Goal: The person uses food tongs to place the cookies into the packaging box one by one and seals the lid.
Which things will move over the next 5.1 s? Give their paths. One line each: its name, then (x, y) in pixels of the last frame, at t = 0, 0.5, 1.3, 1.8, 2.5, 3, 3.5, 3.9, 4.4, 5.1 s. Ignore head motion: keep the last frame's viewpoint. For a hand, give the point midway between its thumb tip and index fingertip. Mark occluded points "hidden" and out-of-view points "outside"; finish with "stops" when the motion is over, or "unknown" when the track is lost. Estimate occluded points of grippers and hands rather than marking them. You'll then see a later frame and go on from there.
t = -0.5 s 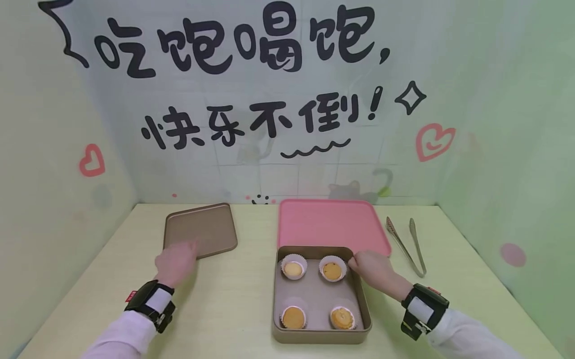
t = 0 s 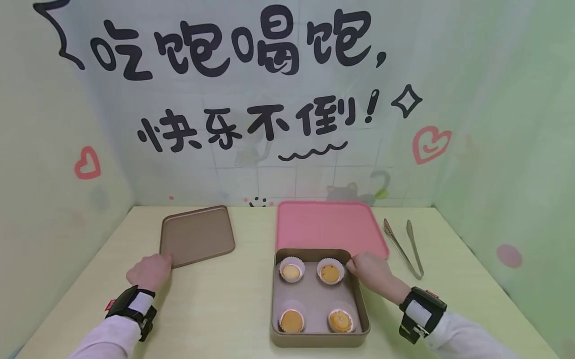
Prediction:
square bronze metal tin lid: (198, 235) (199, 237) (281, 218) (308, 225) (317, 225) (315, 211) (318, 234) (320, 256) (318, 279) (318, 285)
left hand: (166, 261) (164, 263) (239, 240) (264, 245) (270, 238) (271, 215) (277, 219) (277, 245) (275, 267) (276, 271)
right hand: (348, 263) (348, 263) (348, 263) (348, 247) (343, 221) (349, 217) (341, 214) (341, 234) (339, 256) (339, 263)

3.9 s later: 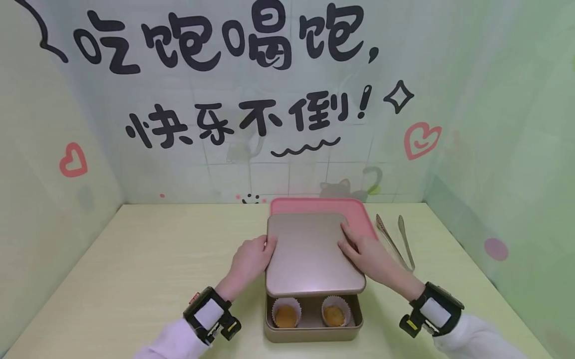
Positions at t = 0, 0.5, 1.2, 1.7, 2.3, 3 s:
square bronze metal tin lid: (313, 252) (311, 275) (311, 282) stops
left hand: (270, 242) (268, 264) stops
right hand: (334, 230) (332, 252) (332, 259) stops

